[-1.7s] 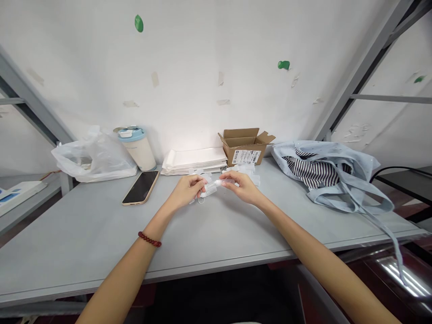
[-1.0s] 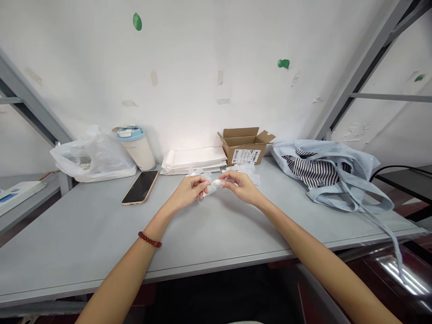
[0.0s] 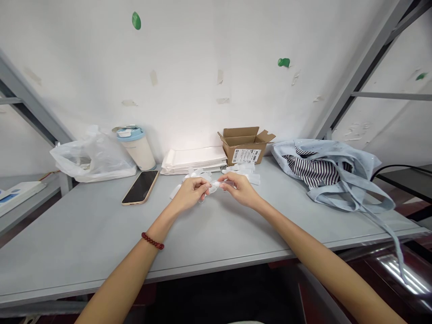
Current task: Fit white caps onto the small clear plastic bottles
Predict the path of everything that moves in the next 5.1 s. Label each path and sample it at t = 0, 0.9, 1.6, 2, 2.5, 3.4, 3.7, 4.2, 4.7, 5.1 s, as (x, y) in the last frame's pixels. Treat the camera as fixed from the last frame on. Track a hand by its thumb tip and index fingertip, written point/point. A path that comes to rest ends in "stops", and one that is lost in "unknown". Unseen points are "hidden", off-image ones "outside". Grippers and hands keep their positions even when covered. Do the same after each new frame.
left hand: (212, 185)/(210, 193) (213, 183)/(210, 191) (212, 185)/(209, 193) (212, 186)/(210, 193) (213, 187)/(210, 194) (212, 183)/(208, 191) (205, 177)/(202, 184) (180, 178)/(180, 184) unknown
right hand: (221, 184)/(218, 183) (218, 186)/(218, 183) (222, 183)/(218, 182) (221, 184)/(218, 184) (220, 185)/(218, 186) (220, 184)/(218, 184) (221, 182)/(219, 179) (238, 178)/(235, 174) (238, 179)/(236, 177) (234, 183)/(233, 180)

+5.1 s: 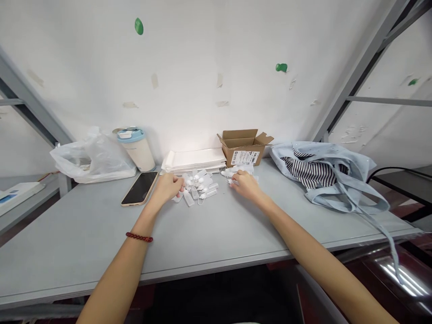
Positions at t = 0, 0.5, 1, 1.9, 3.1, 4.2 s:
small clear bottle with white cap: (234, 182) (229, 180) (223, 182) (223, 186) (221, 188) (219, 183)
left hand: (183, 181)/(184, 190) (191, 176)/(191, 183) (205, 185)/(207, 184) (212, 185)/(211, 192) (216, 186)/(213, 194) (211, 183)/(207, 190)
right hand: (233, 185)/(232, 182) (228, 183)/(226, 184) (224, 182)/(221, 187) (225, 184)/(227, 194) (222, 185)/(224, 194) (220, 181)/(223, 190)

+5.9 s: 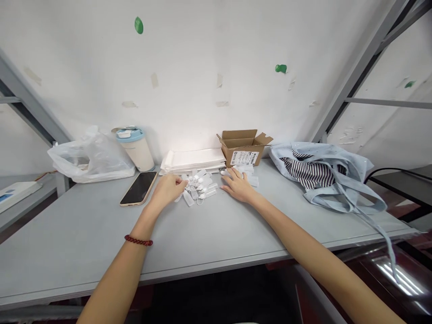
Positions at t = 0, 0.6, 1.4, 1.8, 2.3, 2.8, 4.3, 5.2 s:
small clear bottle with white cap: hidden (225, 172) (220, 181) (220, 182) (220, 182) (219, 184) (216, 186) (192, 175)
left hand: (188, 182)/(183, 193) (196, 179)/(195, 183) (209, 182)/(206, 189) (209, 182)/(207, 190) (209, 182)/(207, 190) (210, 186)/(208, 193) (211, 191)/(208, 197) (192, 178)/(191, 186)
right hand: (222, 186)/(223, 179) (226, 174)/(227, 175) (223, 177)/(222, 182) (222, 177)/(222, 183) (223, 177)/(221, 183) (221, 180)/(219, 186) (219, 186)/(219, 189) (239, 187)/(238, 185)

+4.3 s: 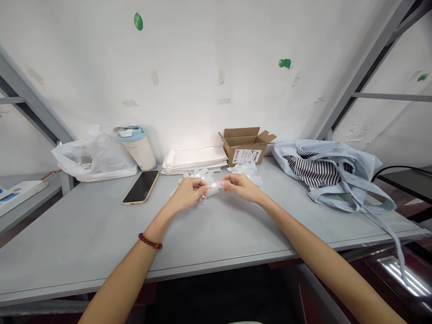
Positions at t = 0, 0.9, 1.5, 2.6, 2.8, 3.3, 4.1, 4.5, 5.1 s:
small clear bottle with white cap: (218, 184) (194, 173) hidden hidden hidden hidden hidden hidden hidden
small clear bottle with white cap: hidden (240, 181) (229, 178) (227, 182) (226, 183) (226, 183) (226, 185) stops
small metal key ring: hidden hidden hidden (213, 183) (215, 184) (217, 186) (219, 190) stops
left hand: (213, 190)/(211, 196) (194, 177)/(193, 185) (203, 180)/(202, 186) (212, 182)/(212, 190) (213, 184)/(212, 192) (215, 186)/(213, 196) (216, 189)/(214, 197) (215, 191)/(214, 199) (215, 192)/(214, 201)
right hand: (221, 185)/(221, 188) (241, 185)/(241, 184) (229, 179)/(229, 182) (229, 183)/(228, 187) (228, 183)/(227, 188) (228, 183)/(227, 188) (228, 184)/(228, 189) (228, 186)/(229, 191) (226, 188)/(227, 192)

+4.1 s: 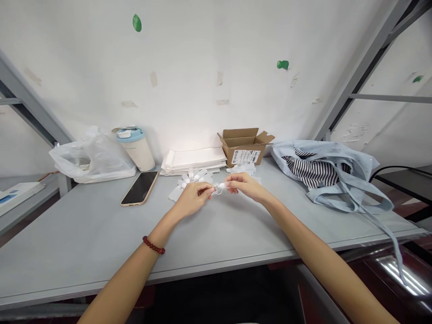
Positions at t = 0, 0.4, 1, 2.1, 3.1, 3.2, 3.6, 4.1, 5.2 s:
small clear bottle with white cap: (225, 185) (225, 187) (224, 189) (225, 189) (223, 187) (222, 188) (222, 187) (218, 181) (198, 171)
left hand: (215, 190)/(214, 198) (214, 191)/(213, 200) (214, 193)/(213, 202) (215, 194)/(216, 198) (215, 190)/(215, 194) (215, 189)/(214, 193) (214, 188)/(214, 192) (208, 182)/(206, 187) (195, 176)/(195, 173)
right hand: (227, 184)/(227, 189) (227, 187)/(228, 191) (225, 189)/(226, 193) (225, 190)/(226, 193) (223, 187)/(224, 192) (223, 187)/(224, 191) (224, 186)/(225, 190) (224, 181)/(223, 184) (247, 186)/(241, 182)

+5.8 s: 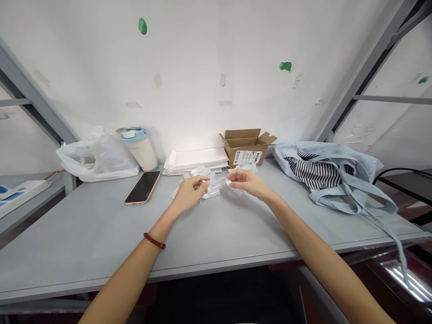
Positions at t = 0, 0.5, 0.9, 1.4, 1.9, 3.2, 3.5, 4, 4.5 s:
small clear bottle with white cap: (231, 182) (228, 185) (226, 188) (226, 188) (225, 188) (223, 182) (223, 183) stops
left hand: (210, 182)/(211, 181) (217, 188)/(217, 190) (218, 187)/(218, 194) (219, 187)/(217, 195) (219, 188)/(216, 196) (214, 181)/(211, 188) (214, 183)/(211, 191) stops
right hand: (230, 185)/(228, 181) (227, 188)/(225, 184) (225, 190)/(221, 187) (225, 191)/(221, 187) (224, 191)/(222, 184) (224, 183)/(220, 184) (221, 186)/(220, 184) stops

